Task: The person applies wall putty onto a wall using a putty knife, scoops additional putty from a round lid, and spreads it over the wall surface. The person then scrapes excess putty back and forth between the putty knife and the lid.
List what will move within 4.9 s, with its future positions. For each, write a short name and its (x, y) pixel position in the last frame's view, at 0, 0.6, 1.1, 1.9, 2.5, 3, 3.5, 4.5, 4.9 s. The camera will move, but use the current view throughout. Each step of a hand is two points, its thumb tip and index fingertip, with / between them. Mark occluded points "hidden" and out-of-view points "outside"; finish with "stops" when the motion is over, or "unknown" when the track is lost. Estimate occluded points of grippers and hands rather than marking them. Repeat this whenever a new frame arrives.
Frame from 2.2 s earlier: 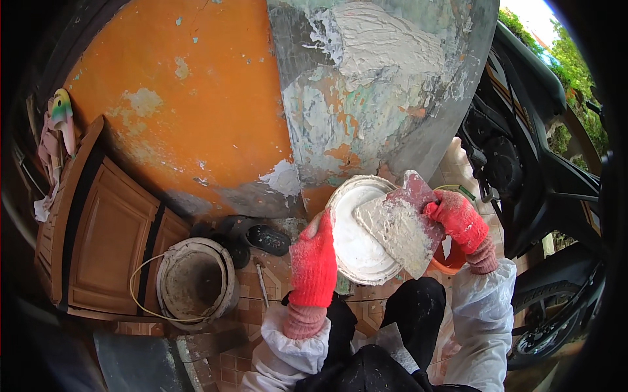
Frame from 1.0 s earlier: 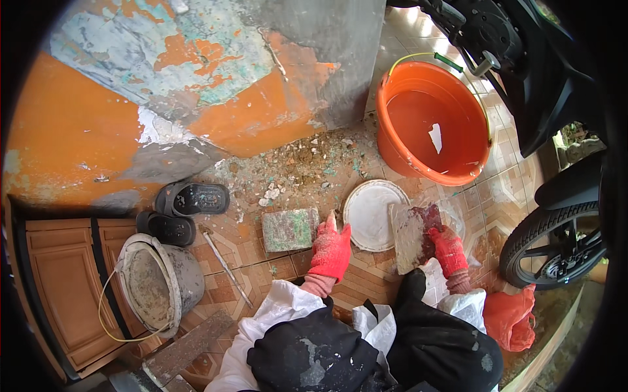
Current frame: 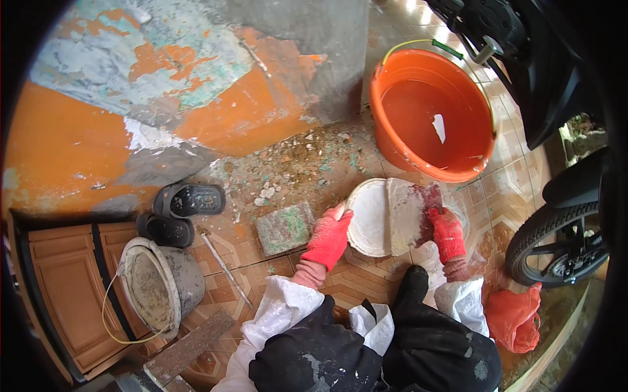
round white plastic lid: (378, 217) (378, 227) (378, 235) (384, 230) (389, 230) (379, 228) stops
wide red putty knife: (412, 214) (417, 226) (402, 227) (421, 230) (415, 224) (402, 229) (418, 233) (419, 218) (406, 222)
left hand: (351, 212)/(346, 203) (356, 215)/(350, 205) (363, 214)/(361, 205) (372, 214)/(369, 204) (376, 200)/(369, 210) (374, 197)/(358, 215) (369, 190)/(358, 208) (374, 188)/(360, 201) (373, 188)/(361, 201)
right hand: (433, 210)/(436, 215) (438, 217)/(441, 216) (427, 217)/(430, 217) (448, 219)/(442, 227) (434, 214)/(437, 214) (421, 217)/(425, 224) (436, 226)/(438, 226) (436, 214)/(437, 212) (427, 216)/(427, 213)

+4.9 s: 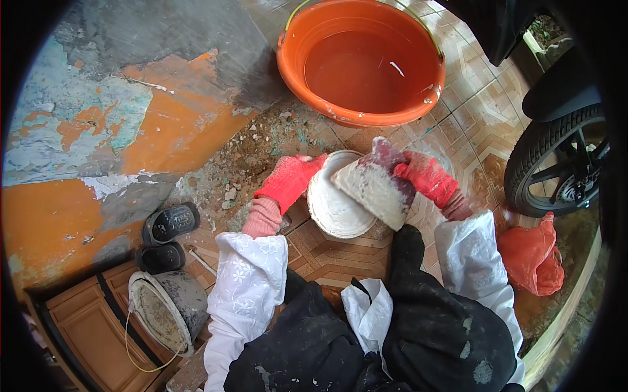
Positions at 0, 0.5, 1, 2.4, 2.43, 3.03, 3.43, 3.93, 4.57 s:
round white plastic lid: (341, 194) (334, 194) (336, 194) (323, 197) (326, 196) (329, 198) (328, 202) (325, 199) (323, 190)
wide red putty knife: (377, 182) (364, 199) (368, 186) (390, 180) (392, 181) (372, 215) (357, 222) (393, 183) (367, 198)
left hand: (325, 157)/(320, 174) (322, 156)/(311, 166) (323, 155)/(311, 165) (333, 156)/(314, 160) (332, 156)/(313, 160) (333, 155)/(316, 159) (324, 158)/(310, 165) (315, 157)/(301, 169) (305, 150)/(296, 166)
right hand: (396, 169)/(398, 166) (383, 183)/(385, 178) (384, 175)/(386, 169) (402, 170)/(403, 161) (401, 168)/(401, 159) (382, 196)/(385, 187) (372, 202)/(375, 202) (406, 168)/(408, 165) (383, 182)/(386, 177)

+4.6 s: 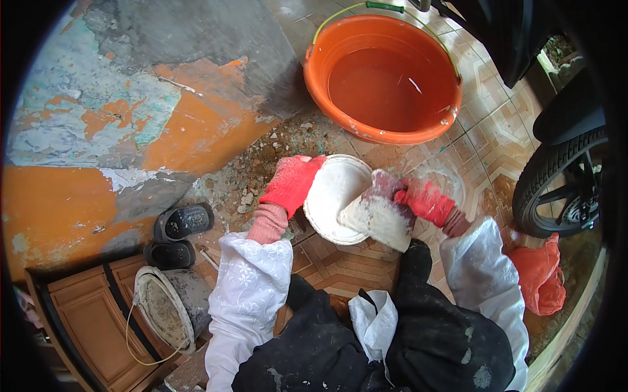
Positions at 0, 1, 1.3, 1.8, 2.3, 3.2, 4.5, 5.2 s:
round white plastic lid: (339, 199) (278, 193) (277, 197) (271, 209) (270, 210) (271, 212) (273, 216) (266, 220)
wide red putty knife: (381, 210) (264, 120) hidden hidden hidden hidden hidden hidden
left hand: (324, 160)/(313, 174) (220, 183)/(236, 189) (214, 198)/(233, 200) (213, 209)/(229, 206) (211, 207)/(227, 204) (210, 209)/(225, 204) (210, 213)/(228, 207) (220, 225)/(220, 216)
right hand: (397, 195)/(399, 191) (336, 137)/(297, 88) unknown

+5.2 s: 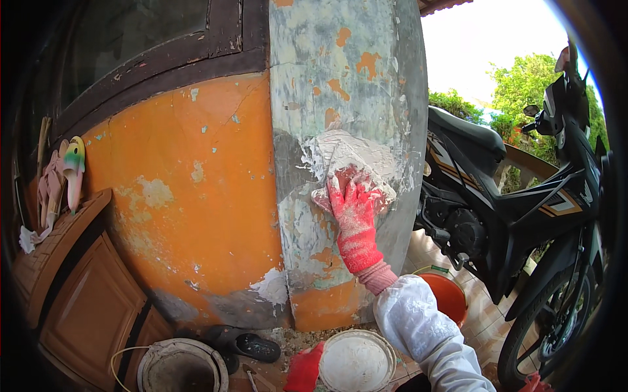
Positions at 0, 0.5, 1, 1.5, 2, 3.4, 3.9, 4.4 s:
round white plastic lid: (357, 361) (359, 361) (360, 360) (356, 349) (338, 335) (357, 328) (366, 323) (347, 315)
wide red putty knife: (345, 181) (371, 185) (361, 210) (360, 196) (382, 266) (390, 344) (389, 354) (401, 347)
left hand: (326, 354)/(322, 351) (331, 354)/(324, 352) (322, 343)/(323, 348) (314, 341)/(318, 344) (295, 334)/(302, 348) (331, 310)/(324, 324) (337, 308)/(332, 323) (318, 312)/(321, 324)
right hand: (348, 213)/(337, 178) (368, 216)/(355, 184) (356, 235)/(338, 217) (363, 220)/(339, 195) (409, 278)/(400, 265) (409, 325)/(407, 325) (402, 332)/(402, 337) (421, 330)/(418, 335)

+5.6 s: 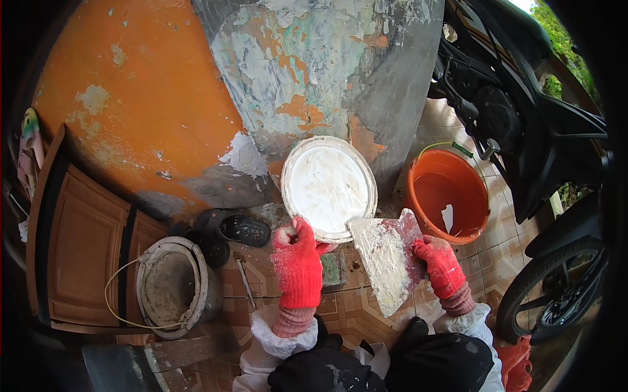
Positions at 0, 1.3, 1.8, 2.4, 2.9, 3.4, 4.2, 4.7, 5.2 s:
round white plastic lid: (329, 189) (363, 227) (361, 232) (370, 249) (354, 252) (364, 254) (373, 249) (368, 239) (364, 235)
wide red putty knife: (390, 258) (415, 252) (428, 264) (406, 275) (389, 284) (386, 283) (385, 284) (393, 283) (409, 276)
left hand: (300, 219)/(305, 226) (325, 190)/(319, 197) (337, 189)/(328, 194) (365, 202)/(352, 212) (341, 212)/(332, 218) (348, 217)/(334, 230) (343, 224)/(338, 244) (332, 233)/(333, 248) (320, 241)/(326, 245)
right hand: (418, 244)/(412, 252) (438, 228)/(440, 223) (445, 243)/(444, 235) (423, 254)/(426, 248) (409, 265)/(414, 267) (407, 264)/(409, 268) (408, 263)/(404, 272) (420, 265)/(413, 274) (434, 257)/(432, 263)

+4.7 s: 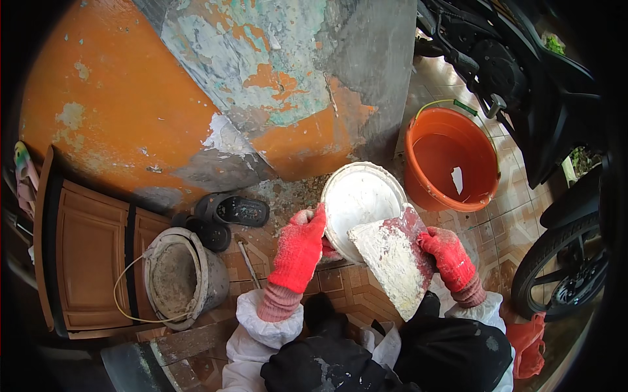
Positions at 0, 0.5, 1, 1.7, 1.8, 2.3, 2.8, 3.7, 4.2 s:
round white plastic lid: (364, 212) (360, 207) (357, 201) (367, 199) (367, 197) (368, 203) (359, 205) (367, 210) (378, 218)
wide red putty knife: (394, 259) (414, 249) (392, 258) (382, 260) (381, 259) (392, 220) (411, 226) (428, 224) (421, 224)
left hand: (322, 208)/(327, 223) (312, 217)/(321, 221) (318, 224)/(321, 226) (336, 239)/(331, 239) (340, 240)/(334, 241) (346, 242)/(340, 251) (330, 234)/(328, 236) (334, 242)/(332, 240) (345, 251)/(341, 247)
right hand: (423, 237)/(417, 247) (440, 227)/(439, 234) (417, 238)/(421, 244) (410, 244)/(406, 253) (414, 241)/(407, 250) (416, 221)/(401, 225) (441, 217)/(434, 226) (458, 220)/(447, 225) (453, 221)/(442, 224)

